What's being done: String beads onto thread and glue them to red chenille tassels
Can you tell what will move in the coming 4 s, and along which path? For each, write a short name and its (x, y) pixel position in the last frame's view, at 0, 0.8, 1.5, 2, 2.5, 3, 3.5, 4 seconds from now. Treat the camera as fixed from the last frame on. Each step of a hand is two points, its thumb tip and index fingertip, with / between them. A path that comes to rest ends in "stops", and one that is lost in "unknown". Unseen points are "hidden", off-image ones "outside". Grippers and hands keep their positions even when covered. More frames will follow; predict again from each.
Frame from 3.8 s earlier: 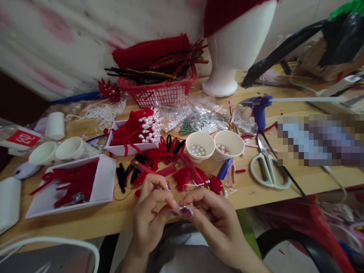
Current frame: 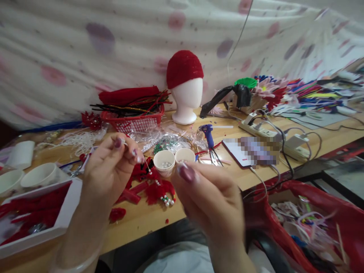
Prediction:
beaded red chenille tassel ornament: (161, 190) (162, 191) (157, 192) (148, 166) (115, 130) (109, 154) (143, 147) (159, 179)
left hand: (131, 139)/(127, 147) (121, 113)/(120, 116) (118, 110)/(116, 114) (76, 22)/(60, 18) unknown
right hand: (174, 163)/(167, 184) (156, 152)/(145, 163) (144, 181)/(141, 173) (163, 139)/(147, 152) (140, 142)/(122, 164) (139, 119)/(141, 113) (123, 45)/(127, 60) (122, 136)/(135, 145)

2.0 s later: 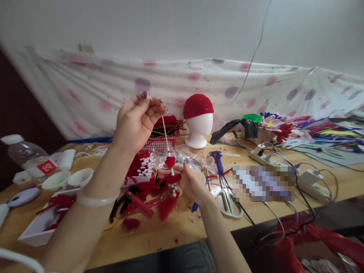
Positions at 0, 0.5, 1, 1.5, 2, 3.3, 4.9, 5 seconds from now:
beaded red chenille tassel ornament: (172, 178) (154, 150) (154, 165) (172, 163) (179, 190) (175, 200) (164, 183) (168, 179)
left hand: (149, 95)/(150, 99) (130, 38)/(128, 36) (142, 58)/(143, 57) (140, 89)/(143, 90) (181, 159)/(170, 168) (175, 167)/(178, 170) (158, 168)/(161, 177) (154, 165)/(157, 172)
right hand: (182, 159)/(168, 168) (167, 160)/(148, 176) (174, 145)/(173, 140) (172, 107)/(174, 115) (165, 155)/(169, 161) (187, 156)/(184, 167) (171, 183)/(164, 184) (177, 177)/(171, 177)

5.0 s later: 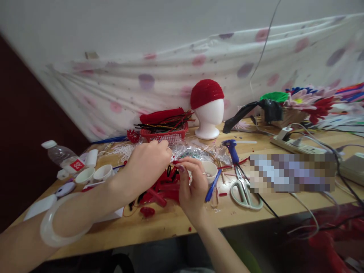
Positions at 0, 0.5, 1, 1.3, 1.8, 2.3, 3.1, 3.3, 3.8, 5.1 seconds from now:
beaded red chenille tassel ornament: (175, 171) (183, 185) (184, 198) (188, 204) (187, 203) (186, 200) (182, 193) (182, 193) (178, 188) (171, 194)
left hand: (160, 157)/(164, 164) (179, 156)/(188, 152) (184, 165)/(192, 166) (179, 169)/(185, 176) (178, 177)/(183, 183) (176, 178)/(182, 184) (166, 177)/(165, 183) (167, 183)/(161, 192) (159, 168)/(153, 178) (174, 144)/(167, 148)
right hand: (183, 168)/(176, 168) (200, 141)/(196, 144) (189, 143)/(185, 152) (181, 159)/(183, 166) (174, 168)/(176, 170) (171, 169)/(175, 171) (173, 164)/(175, 173) (175, 163)/(176, 175) (180, 165)/(178, 177) (171, 156)/(168, 156)

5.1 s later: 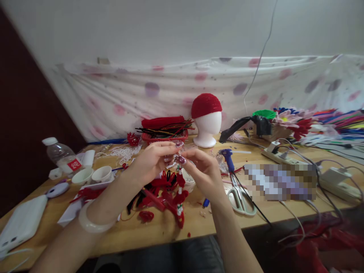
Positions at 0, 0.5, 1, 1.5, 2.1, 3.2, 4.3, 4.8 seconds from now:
beaded red chenille tassel ornament: (180, 193) (182, 189) (182, 188) (156, 140) (161, 110) (196, 115) (183, 129) (182, 130)
left hand: (184, 148)/(177, 152) (180, 146)/(172, 154) (178, 150)/(170, 159) (128, 90)/(137, 88) (144, 67)/(153, 66) (192, 95)/(195, 71) (184, 114)/(183, 90) (183, 117)/(181, 93)
right hand: (180, 159)/(177, 159) (182, 161)/(176, 160) (176, 167)/(175, 171) (162, 174)/(163, 169) (180, 181)/(178, 182) (187, 112)/(188, 112) (191, 121)/(186, 122) (190, 122)/(184, 123)

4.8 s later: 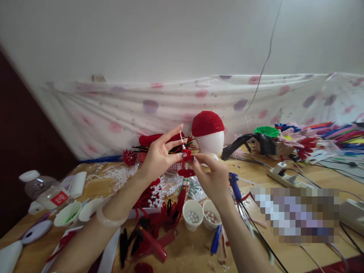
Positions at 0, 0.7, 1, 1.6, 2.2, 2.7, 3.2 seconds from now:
beaded red chenille tassel ornament: (185, 171) (184, 167) (186, 165) (190, 165) (186, 172) (183, 175) (176, 174)
left hand: (187, 155)/(184, 127) (189, 150)/(183, 122) (191, 150)/(181, 123) (188, 148)/(176, 119) (179, 151)/(168, 118) (179, 157)/(171, 123) (171, 154)/(159, 121)
right hand: (194, 159)/(187, 158) (197, 153)/(192, 150) (199, 152)/(194, 149) (206, 153)/(199, 149) (210, 155)/(200, 153) (193, 159)/(183, 157) (194, 155)/(186, 158)

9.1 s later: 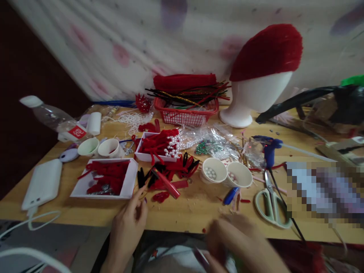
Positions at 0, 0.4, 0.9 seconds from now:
red lighter: (166, 183) (167, 181) (178, 187)
left hand: (144, 200)/(147, 188) (147, 200)/(150, 193) (170, 202)/(172, 201)
right hand: (193, 231)/(200, 240) (180, 192)/(180, 193) (193, 196)/(193, 203)

